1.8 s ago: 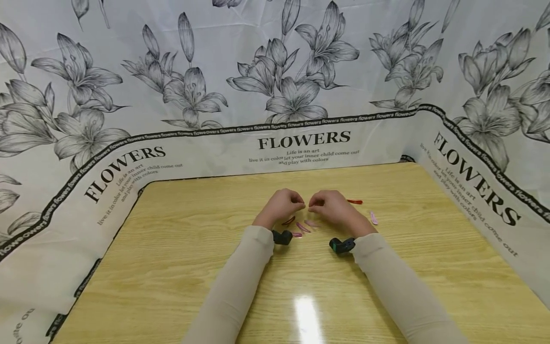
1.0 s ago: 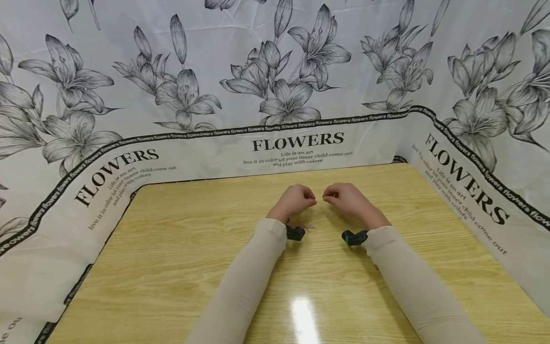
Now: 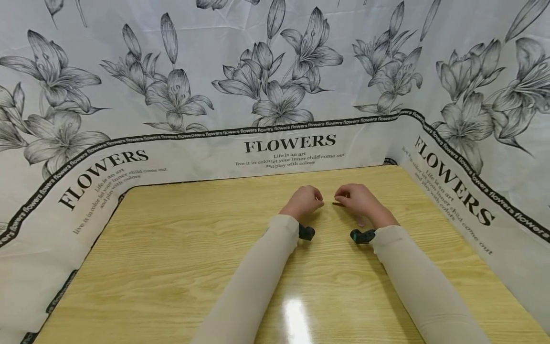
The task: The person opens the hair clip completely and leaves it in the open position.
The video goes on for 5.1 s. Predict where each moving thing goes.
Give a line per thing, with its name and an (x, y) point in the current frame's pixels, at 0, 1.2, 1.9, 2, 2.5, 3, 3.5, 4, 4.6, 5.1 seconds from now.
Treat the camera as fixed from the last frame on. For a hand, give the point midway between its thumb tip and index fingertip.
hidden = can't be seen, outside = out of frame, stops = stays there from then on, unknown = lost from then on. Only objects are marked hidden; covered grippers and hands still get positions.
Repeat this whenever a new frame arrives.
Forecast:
red hair clip: (338, 204) (340, 204) (340, 205) (340, 205) (339, 206) (338, 204) (335, 201) (331, 196) (323, 196) (315, 199)
left hand: (330, 202) (339, 203) (340, 204) (340, 204) (339, 205) (338, 205) (334, 203) (333, 196) (325, 195) (318, 197)
right hand: (344, 197) (354, 204) (353, 206) (354, 206) (351, 206) (352, 204) (348, 202) (345, 195) (337, 195) (330, 198)

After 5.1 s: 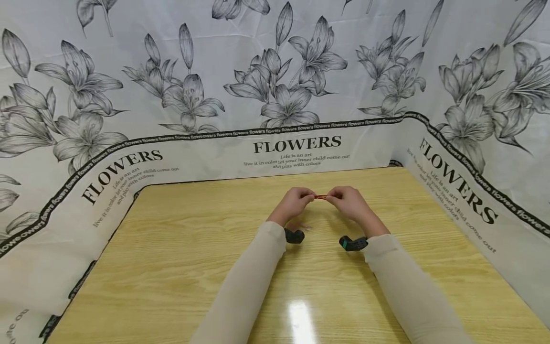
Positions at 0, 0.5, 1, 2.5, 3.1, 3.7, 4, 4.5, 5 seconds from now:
red hair clip: (321, 197) (313, 201) (306, 206) (296, 213) stops
left hand: (324, 195) (317, 200) (308, 206) (299, 213) stops
right hand: (335, 197) (327, 201) (318, 206) (310, 214) stops

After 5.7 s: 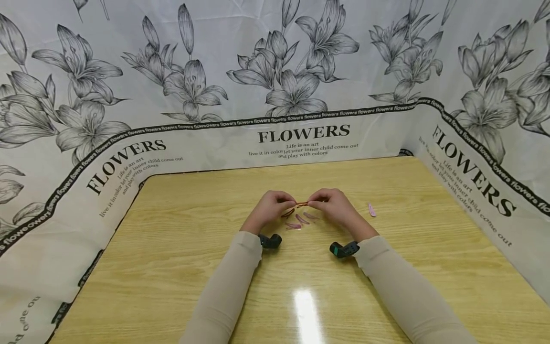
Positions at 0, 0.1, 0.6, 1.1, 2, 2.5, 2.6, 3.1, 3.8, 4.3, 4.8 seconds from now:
left hand: (304, 203) (305, 203) (306, 201) (305, 203) (304, 207) (305, 207) (305, 206) (305, 204) (320, 199) (332, 199) (342, 201)
right hand: (316, 202) (316, 202) (318, 201) (317, 204) (317, 206) (317, 206) (317, 206) (318, 205) (328, 201) (339, 201) (350, 199)

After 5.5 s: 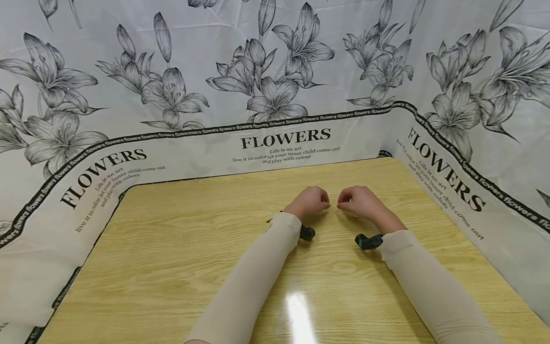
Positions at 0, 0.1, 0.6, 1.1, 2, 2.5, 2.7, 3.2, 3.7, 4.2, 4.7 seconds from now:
light pink hair clip: (354, 211) (354, 211) (354, 211) (354, 211) (354, 211) (355, 210) (355, 211) (355, 211) (353, 209) (348, 206) (343, 202)
left hand: (336, 205) (337, 205) (344, 207) (350, 207) (359, 206) (361, 205) (360, 206) (359, 210) (355, 208) (350, 205) (345, 200)
right hand: (347, 205) (348, 205) (356, 207) (363, 211) (367, 217) (368, 217) (369, 217) (368, 215) (366, 211) (362, 206) (358, 201)

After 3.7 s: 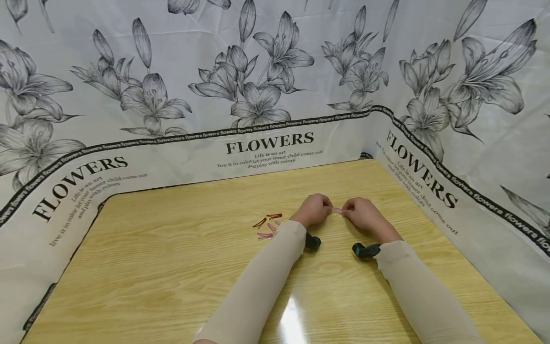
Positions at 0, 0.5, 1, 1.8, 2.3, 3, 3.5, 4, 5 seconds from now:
light pink hair clip: (337, 210) (332, 208) (327, 203) (314, 201) (308, 198) (296, 202) (286, 205) (280, 208) (271, 213)
left hand: (339, 209) (334, 206) (330, 202) (317, 199) (310, 198) (299, 201) (289, 204) (283, 207) (275, 212)
right hand: (350, 211) (346, 207) (341, 202) (327, 201) (322, 198) (309, 200) (299, 203) (293, 206) (285, 211)

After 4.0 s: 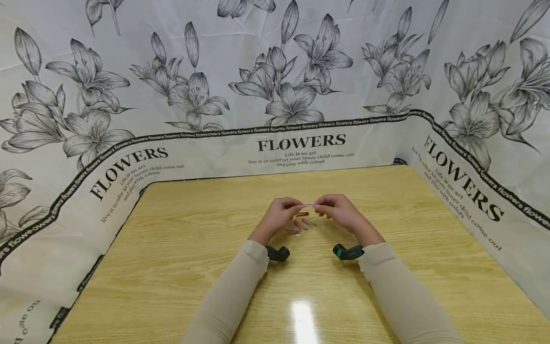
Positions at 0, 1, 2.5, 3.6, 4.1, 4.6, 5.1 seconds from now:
light pink hair clip: (309, 206) (300, 210) (301, 212) (295, 219) (295, 231) (297, 235) (297, 235)
left hand: (312, 206) (304, 210) (303, 211) (297, 220) (298, 231) (300, 236) (300, 236)
right hand: (322, 206) (314, 210) (314, 210) (308, 218) (310, 227) (312, 232) (312, 233)

